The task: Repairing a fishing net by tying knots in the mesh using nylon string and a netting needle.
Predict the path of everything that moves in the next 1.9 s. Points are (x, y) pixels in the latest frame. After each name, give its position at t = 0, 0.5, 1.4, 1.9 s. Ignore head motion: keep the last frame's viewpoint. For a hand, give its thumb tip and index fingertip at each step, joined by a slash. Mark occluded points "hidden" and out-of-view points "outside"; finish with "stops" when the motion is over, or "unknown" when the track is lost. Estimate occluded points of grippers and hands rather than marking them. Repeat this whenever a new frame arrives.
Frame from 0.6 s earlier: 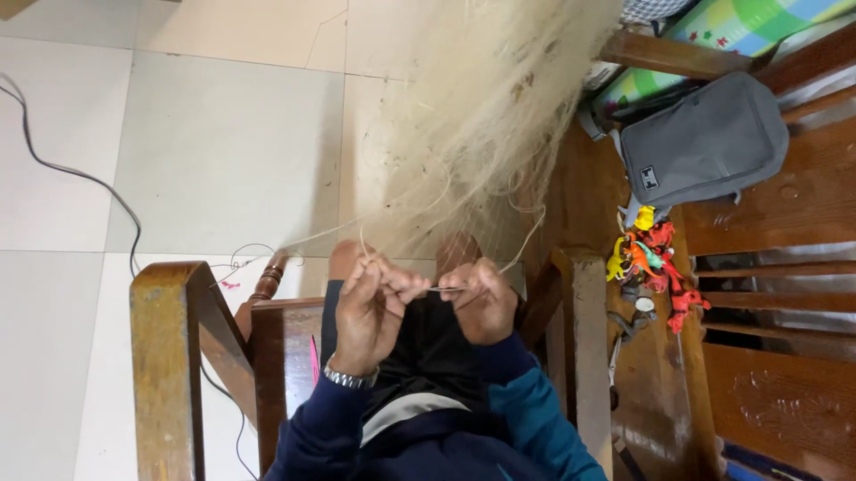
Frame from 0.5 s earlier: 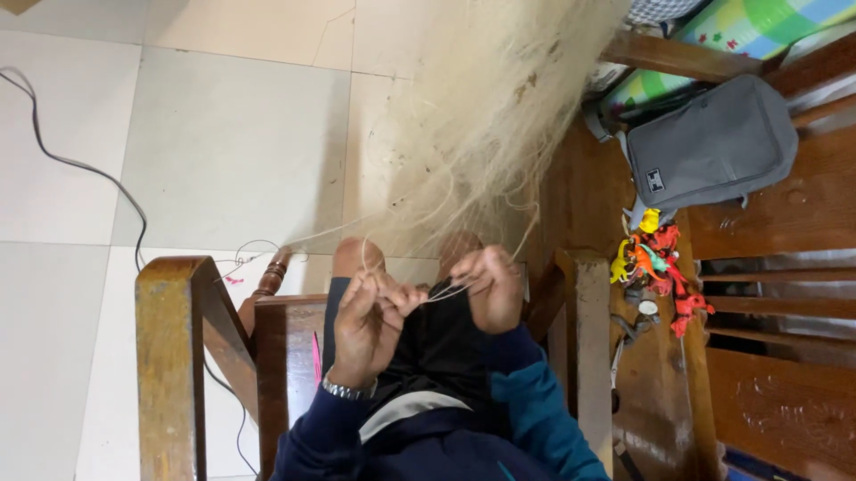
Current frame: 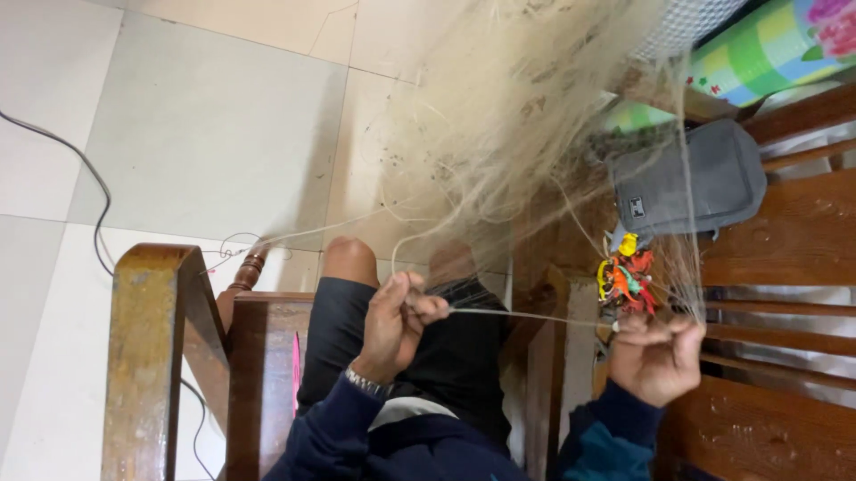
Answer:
translucent fishing net: (515, 134) (516, 135) (553, 147) (544, 135)
white nylon string: (515, 314) (472, 297) (524, 295) (541, 267)
left hand: (397, 277)/(420, 284) (276, 247)/(291, 260) (271, 234)/(285, 246) (302, 206)/(304, 202)
right hand: (696, 327)/(676, 325) (706, 316)/(698, 314) (830, 369)/(820, 369) (841, 418)/(838, 413)

